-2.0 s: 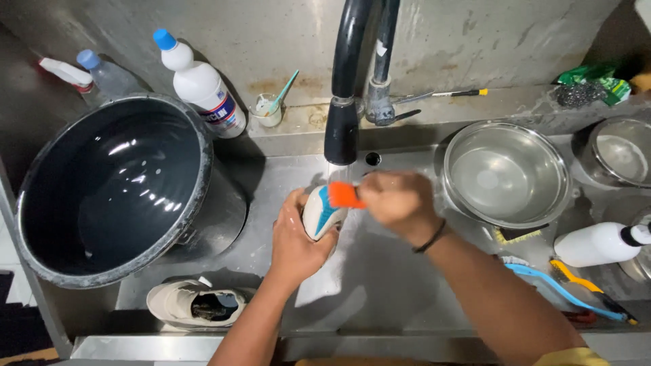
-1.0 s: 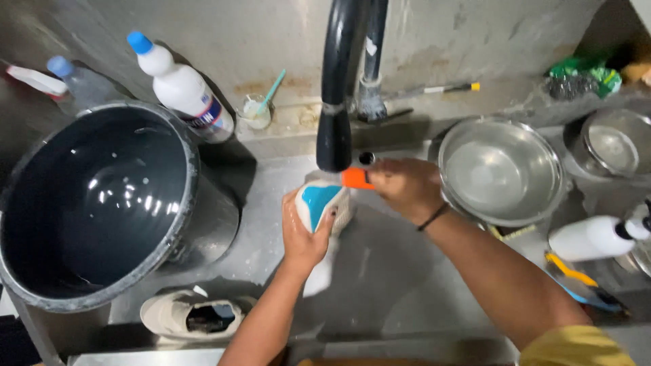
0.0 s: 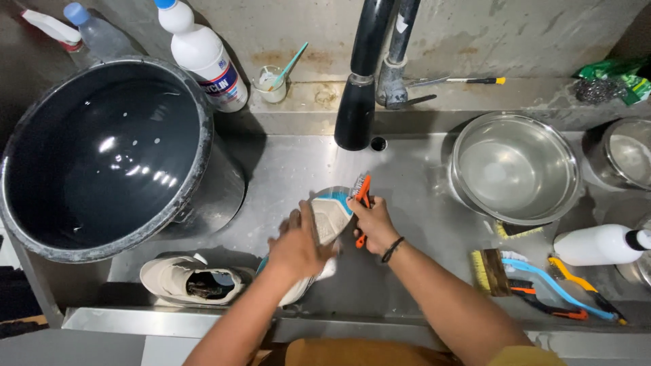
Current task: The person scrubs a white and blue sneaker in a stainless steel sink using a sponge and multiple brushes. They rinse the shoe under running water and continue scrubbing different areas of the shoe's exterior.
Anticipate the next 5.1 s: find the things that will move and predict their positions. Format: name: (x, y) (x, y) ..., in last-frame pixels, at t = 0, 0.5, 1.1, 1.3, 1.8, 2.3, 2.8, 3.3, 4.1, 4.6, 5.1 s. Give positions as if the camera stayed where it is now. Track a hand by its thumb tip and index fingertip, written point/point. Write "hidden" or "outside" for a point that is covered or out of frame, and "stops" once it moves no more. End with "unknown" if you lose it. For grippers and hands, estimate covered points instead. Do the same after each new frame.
white sneaker with blue sole patches: (310, 239) (301, 225) (304, 223) (306, 230) (305, 229) (304, 219) (308, 227) (309, 227) (313, 230) (326, 232) (287, 225)
orange scrub brush: (363, 201) (353, 215) (335, 195) (342, 226) (337, 206) (347, 200) (342, 201) (335, 199) (341, 204) (366, 195) (332, 204)
left hand: (335, 240)/(305, 202) (324, 237)/(297, 210) (324, 234)/(295, 206) (316, 230)/(299, 212) (326, 236)/(299, 217) (321, 232)/(301, 223) (324, 238)/(308, 210) (329, 242)/(314, 214) (340, 250)/(313, 211) (334, 238)/(328, 212) (304, 244)/(289, 204)
right hand: (346, 200)/(357, 203) (367, 227)/(357, 213) (347, 215)/(337, 194) (352, 233)/(342, 213) (345, 218)/(338, 199) (350, 210)/(345, 210) (353, 202)/(338, 195) (346, 205)/(332, 200) (350, 208)/(336, 198) (377, 201)/(364, 193) (344, 209)/(341, 202)

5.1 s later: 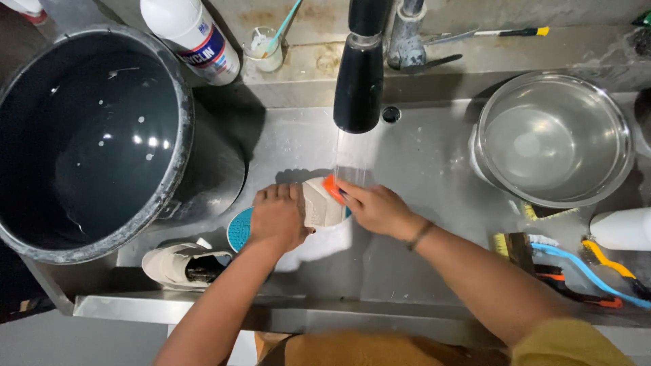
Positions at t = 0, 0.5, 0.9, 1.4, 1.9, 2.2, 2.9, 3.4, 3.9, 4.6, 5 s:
white sneaker with blue sole patches: (290, 211) (290, 214) (297, 211) (308, 210) (303, 211) (312, 205) (311, 201) (313, 199) (310, 200) (314, 198) (315, 199)
orange scrub brush: (336, 190) (324, 176) (336, 183) (339, 189) (332, 175) (344, 176) (341, 168) (354, 191) (329, 163) (357, 172) (358, 175)
left hand: (308, 231)/(290, 189) (314, 227)/(295, 197) (319, 226)/(299, 197) (330, 227)/(312, 195) (331, 221)/(308, 193) (336, 214)/(306, 178) (334, 210)/(309, 184) (331, 209)/(310, 184) (331, 212)/(313, 181) (330, 211)/(315, 192) (338, 212)/(316, 187)
right hand: (349, 196)/(345, 187) (339, 189)/(334, 184) (350, 192)/(346, 194) (351, 203)/(339, 184) (342, 187)/(336, 175) (355, 195)/(348, 175) (349, 185)/(343, 171) (358, 190)/(345, 174) (344, 178)/(330, 162) (369, 184)/(368, 194) (369, 188)/(365, 178)

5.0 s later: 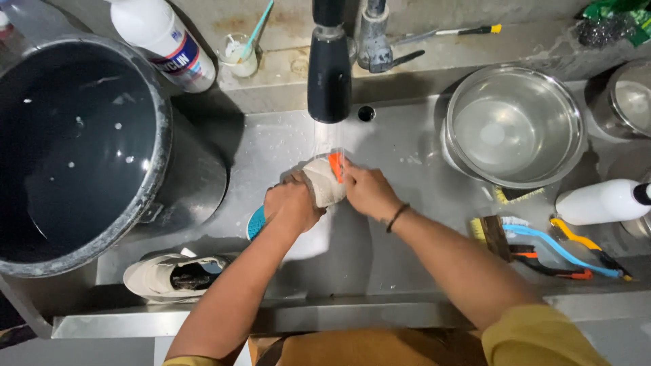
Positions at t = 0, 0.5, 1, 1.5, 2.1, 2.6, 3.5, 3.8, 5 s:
orange scrub brush: (338, 169) (341, 179) (330, 162) (331, 162) (343, 163) (337, 176) (340, 173) (361, 206) (317, 167)
right hand: (350, 181)/(345, 172) (348, 180)/(338, 173) (338, 167)/(337, 169) (341, 167)/(340, 176) (354, 180)/(349, 182) (344, 180)/(336, 172) (349, 190)/(346, 173) (373, 222)/(369, 214) (331, 183)/(322, 170)

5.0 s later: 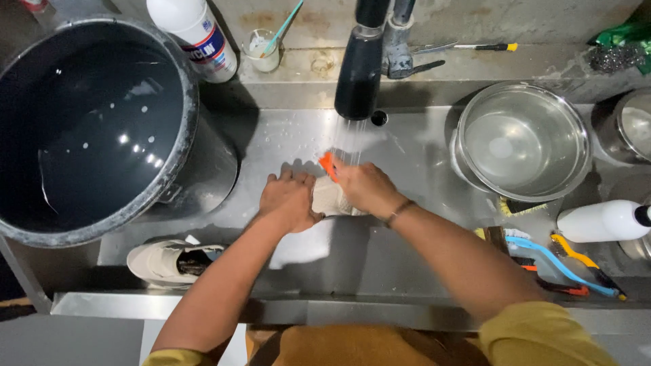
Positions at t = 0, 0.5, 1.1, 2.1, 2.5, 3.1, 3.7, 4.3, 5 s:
white sneaker with blue sole patches: (315, 198) (319, 197) (319, 199) (332, 189) (332, 187) (333, 180) (331, 181) (338, 204) (333, 193)
orange scrub brush: (331, 168) (348, 188) (336, 174) (348, 176) (355, 195) (349, 187) (349, 162) (389, 137) (369, 186)
left hand: (323, 215)/(310, 184) (323, 218)/(312, 186) (322, 216)/(311, 187) (330, 207)/(309, 184) (338, 213)/(312, 190) (342, 206)/(311, 190) (340, 201)/(310, 188) (323, 219)/(327, 181) (325, 209)/(315, 195)
right hand: (343, 184)/(334, 171) (355, 196)/(343, 182) (347, 184)/(340, 177) (358, 191)/(351, 178) (364, 206)/(356, 192) (357, 207)/(353, 184) (356, 175)/(356, 164) (388, 154)/(388, 135) (356, 207)/(360, 191)

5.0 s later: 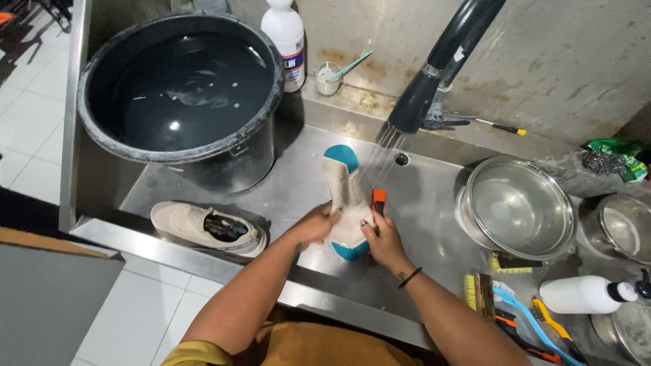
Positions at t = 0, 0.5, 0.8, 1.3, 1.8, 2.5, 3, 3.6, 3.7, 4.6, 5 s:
white sneaker with blue sole patches: (347, 203) (347, 199) (349, 197) (337, 197) (339, 201) (340, 204) (335, 203) (341, 198) (340, 196) stops
orange scrub brush: (378, 208) (372, 217) (374, 220) (392, 203) (388, 197) (378, 181) (352, 202) (348, 214) (369, 197) (374, 193) (367, 190)
left hand: (339, 211)/(331, 201) (350, 232)/(332, 192) (339, 218)/(329, 194) (310, 193)/(307, 189) (319, 195)/(316, 193) (315, 197)/(314, 198) (318, 195)/(316, 198) (317, 191)/(314, 193) (317, 192)/(311, 194) (310, 191)/(302, 193) (310, 192)/(306, 195)
right hand: (363, 222)/(368, 211) (359, 225)/(359, 220) (362, 221)/(358, 222) (399, 218)/(401, 197) (399, 192)/(395, 202) (380, 175)/(387, 186) (353, 204)/(366, 212) (359, 206)/(373, 215) (373, 201)/(383, 209) (380, 194)/(382, 200) (387, 193)/(388, 204)

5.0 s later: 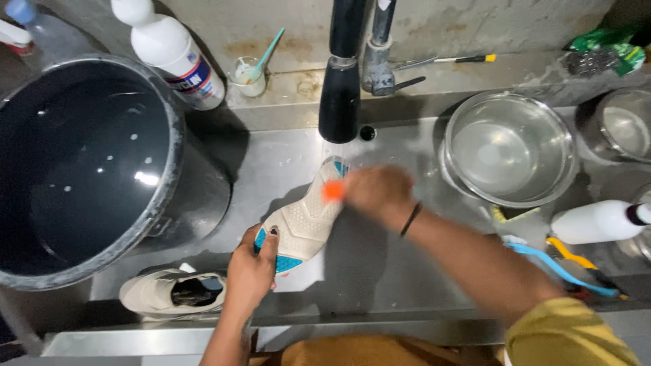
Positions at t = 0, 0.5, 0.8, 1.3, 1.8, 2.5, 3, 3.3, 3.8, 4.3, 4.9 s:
white sneaker with blue sole patches: (304, 219) (311, 227) (310, 226) (301, 221) (299, 215) (295, 225) (299, 217) (293, 215) (290, 220) (296, 218) (291, 211)
orange scrub brush: (340, 190) (347, 179) (343, 168) (338, 150) (348, 154) (329, 176) (336, 215) (324, 208) (321, 168) (334, 211) (325, 202)
left hand: (271, 234)/(271, 230) (277, 238)/(276, 233) (277, 235)/(276, 230) (266, 233)/(267, 226) (315, 242)/(296, 194) (319, 235)/(308, 208) (312, 231)/(303, 201) (303, 233)/(296, 200) (306, 233)/(300, 198) (302, 231)/(297, 199) (299, 238)/(288, 197)
right hand: (363, 185)/(367, 197) (342, 176)/(363, 183) (396, 158)/(375, 162) (346, 154)/(358, 154) (356, 170)/(358, 152) (338, 198)/(330, 175) (343, 216)/(334, 196) (333, 209)/(322, 190) (333, 182)/(323, 161) (345, 219)/(331, 192) (343, 215)/(328, 195)

